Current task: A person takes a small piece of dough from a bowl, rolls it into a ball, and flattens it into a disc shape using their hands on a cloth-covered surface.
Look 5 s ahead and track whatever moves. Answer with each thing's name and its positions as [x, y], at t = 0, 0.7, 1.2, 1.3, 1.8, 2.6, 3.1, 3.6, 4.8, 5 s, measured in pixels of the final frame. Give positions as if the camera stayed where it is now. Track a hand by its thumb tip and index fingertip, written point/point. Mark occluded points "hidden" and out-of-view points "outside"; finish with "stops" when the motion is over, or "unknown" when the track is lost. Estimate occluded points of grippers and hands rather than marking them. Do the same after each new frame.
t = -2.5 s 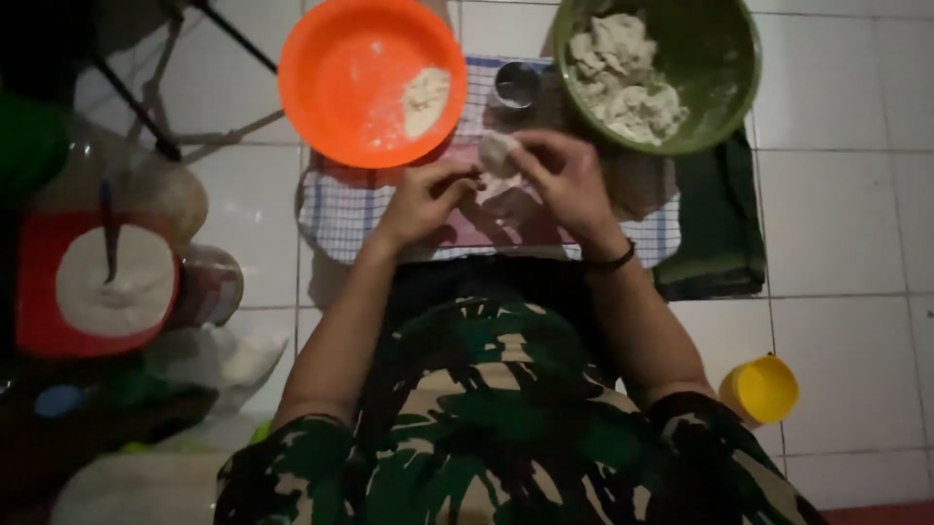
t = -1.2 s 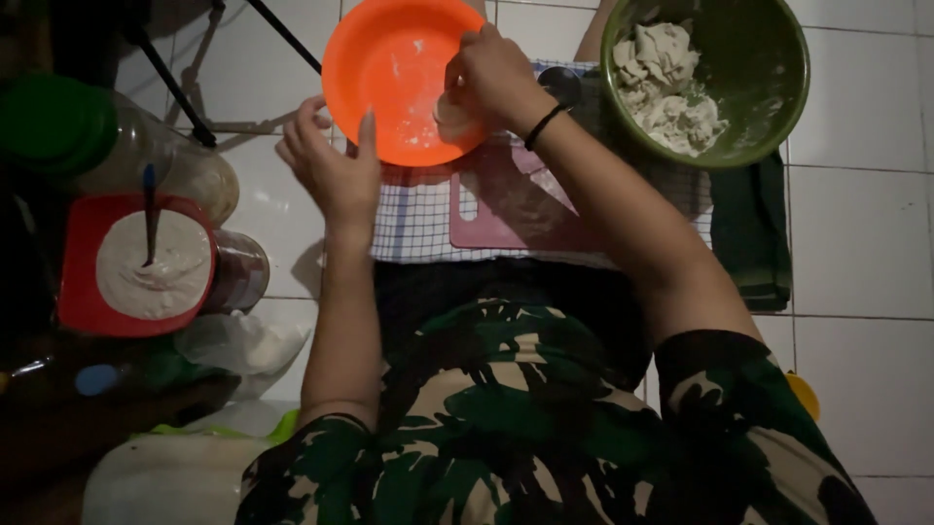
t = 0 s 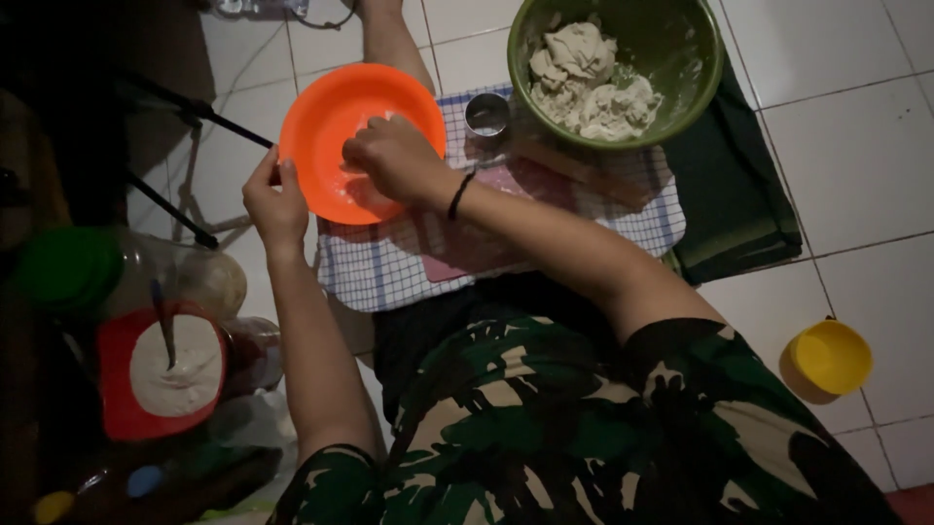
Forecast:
small white dough disc: hidden [476, 177] [490, 184] [493, 181] [495, 176] [493, 178] [483, 183] [486, 182] [482, 188] [478, 190]
left hand: [287, 158]/[277, 144] [479, 177]/[476, 168] [490, 176]/[488, 174] [490, 174]/[489, 170] [492, 188]/[487, 170] [487, 180]/[479, 171] [492, 183]/[485, 191] [495, 187]/[487, 177] [482, 181]/[479, 183] [474, 181]/[472, 183]
right hand: [351, 185]/[356, 163] [484, 183]/[481, 174] [483, 202]/[485, 179] [487, 197]/[488, 176] [494, 188]/[490, 176] [498, 185]/[496, 175] [484, 201]/[482, 179] [490, 193]/[484, 181] [477, 198]/[473, 178] [482, 208]/[477, 189]

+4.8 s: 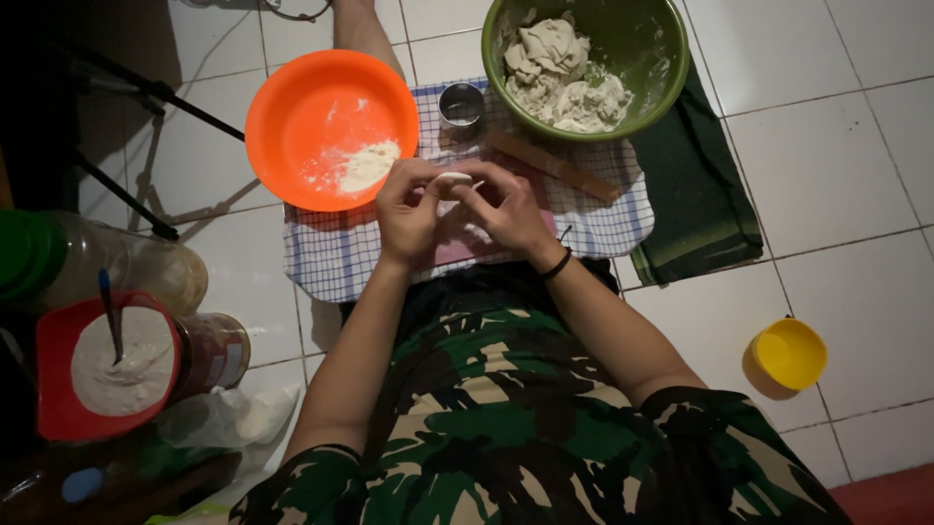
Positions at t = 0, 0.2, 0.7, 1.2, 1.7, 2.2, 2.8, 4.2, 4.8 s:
right hand: [448, 192]/[445, 171] [454, 202]/[449, 182] [458, 192]/[454, 181] [459, 197]/[454, 178] [462, 194]/[456, 176] [465, 186]/[461, 169] [439, 210]/[441, 181] [460, 197]/[457, 186] [464, 188]/[462, 175]

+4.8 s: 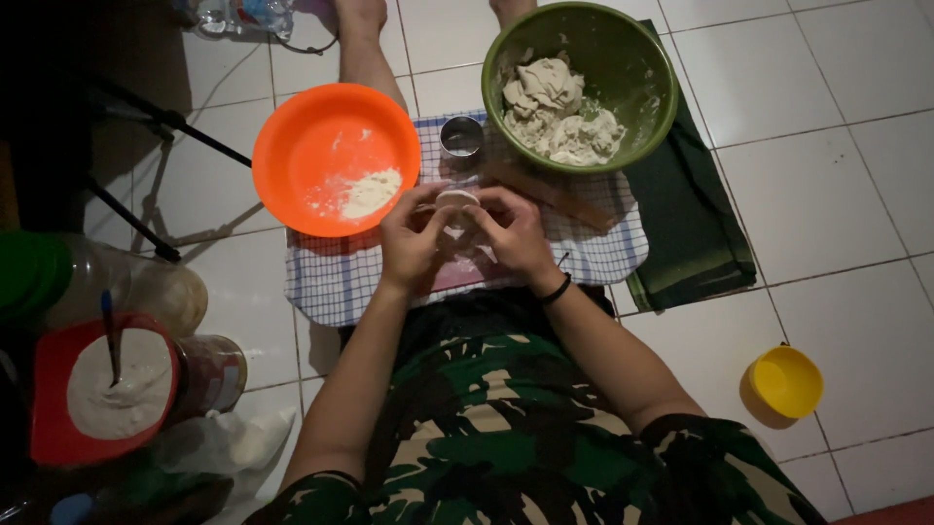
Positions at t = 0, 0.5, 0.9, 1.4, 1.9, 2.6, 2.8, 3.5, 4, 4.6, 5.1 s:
left hand: [457, 207]/[444, 185] [452, 202]/[448, 206] [453, 203]/[446, 188] [442, 196]/[436, 193] [454, 201]/[444, 184] [449, 200]/[443, 189] [460, 206]/[450, 194] [450, 196]/[444, 189] [452, 201]/[445, 199] [459, 206]/[451, 187] [452, 199]/[445, 192]
right hand: [464, 213]/[462, 200] [451, 232]/[450, 197] [457, 211]/[456, 204] [444, 226]/[448, 192] [468, 219]/[465, 209] [459, 217]/[457, 201] [464, 222]/[460, 210] [463, 212]/[463, 198] [456, 223]/[453, 205] [463, 214]/[458, 200] [459, 221]/[457, 209]

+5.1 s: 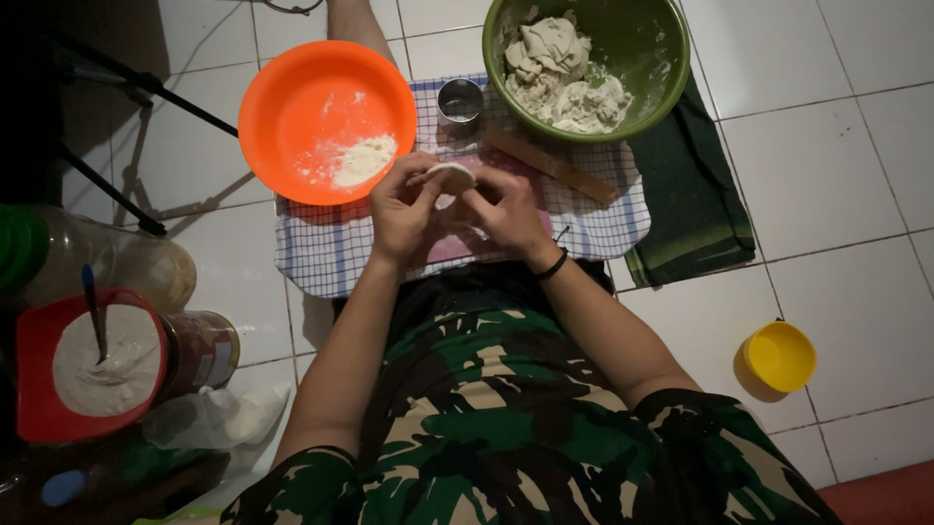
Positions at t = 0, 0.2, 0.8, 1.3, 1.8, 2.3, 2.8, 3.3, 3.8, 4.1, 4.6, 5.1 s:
small white dough disc: [450, 176] [459, 170] [446, 176] [460, 162] [466, 167] [462, 170] [443, 174] [456, 171] stops
left hand: [450, 172]/[442, 164] [453, 172]/[446, 158] [453, 173]/[449, 169] [453, 166]/[447, 152] [456, 178]/[451, 170] [470, 186]/[451, 149] [444, 164]/[436, 154] [442, 164]/[439, 151] [441, 161]/[433, 148] [455, 172]/[443, 146] [448, 171]/[438, 158] [458, 178]/[452, 165]
right hand: [456, 195]/[455, 183] [458, 185]/[454, 176] [453, 195]/[449, 186] [470, 171]/[467, 160] [472, 168]/[473, 154] [463, 187]/[460, 163] [448, 198]/[449, 178] [466, 170]/[465, 158] [455, 185]/[455, 170] [456, 186]/[456, 177] [449, 202]/[453, 182] [461, 181]/[464, 174]

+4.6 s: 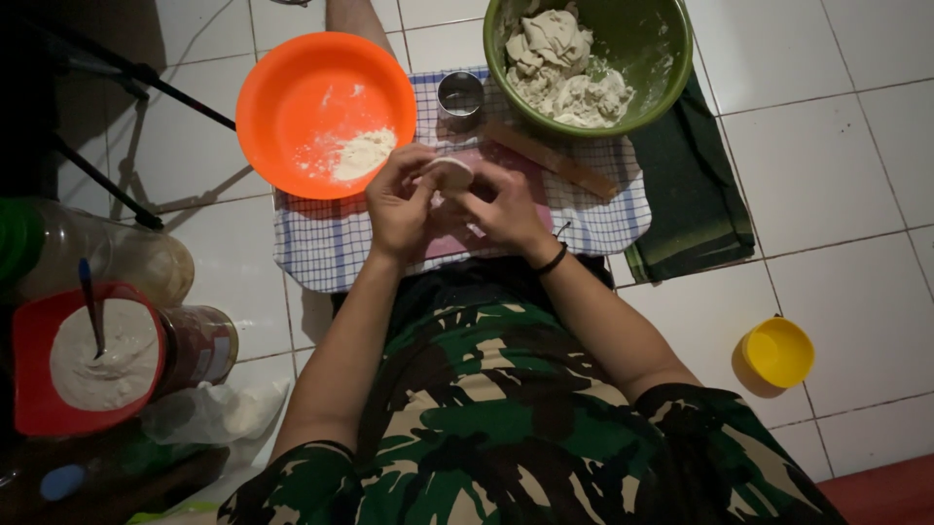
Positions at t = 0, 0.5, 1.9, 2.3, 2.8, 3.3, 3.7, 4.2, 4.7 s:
left hand: [446, 167]/[436, 153] [456, 174]/[450, 161] [447, 170]/[446, 165] [456, 174]/[446, 169] [441, 162]/[428, 150] [454, 168]/[449, 168] [453, 172]/[444, 167] [455, 172]/[451, 177] [460, 173]/[448, 155]
right hand: [448, 198]/[452, 179] [459, 177]/[462, 171] [457, 190]/[460, 172] [448, 203]/[453, 198] [449, 183]/[451, 167] [454, 174]/[454, 158] [455, 189]/[455, 180] [446, 203]/[446, 177] [464, 184]/[460, 169]

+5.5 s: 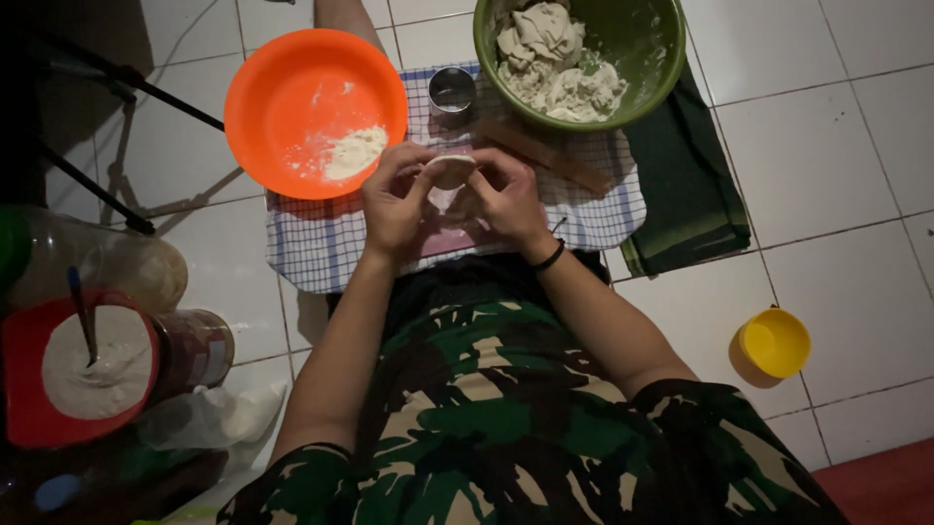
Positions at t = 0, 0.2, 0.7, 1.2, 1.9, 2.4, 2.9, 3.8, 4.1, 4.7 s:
right hand: [460, 176]/[454, 163] [456, 175]/[450, 166] [459, 180]/[456, 173] [441, 182]/[448, 167] [431, 187]/[438, 170] [454, 176]/[454, 175] [438, 191]/[441, 158] [442, 185]/[443, 173] [443, 186]/[441, 177] [446, 197]/[443, 175]

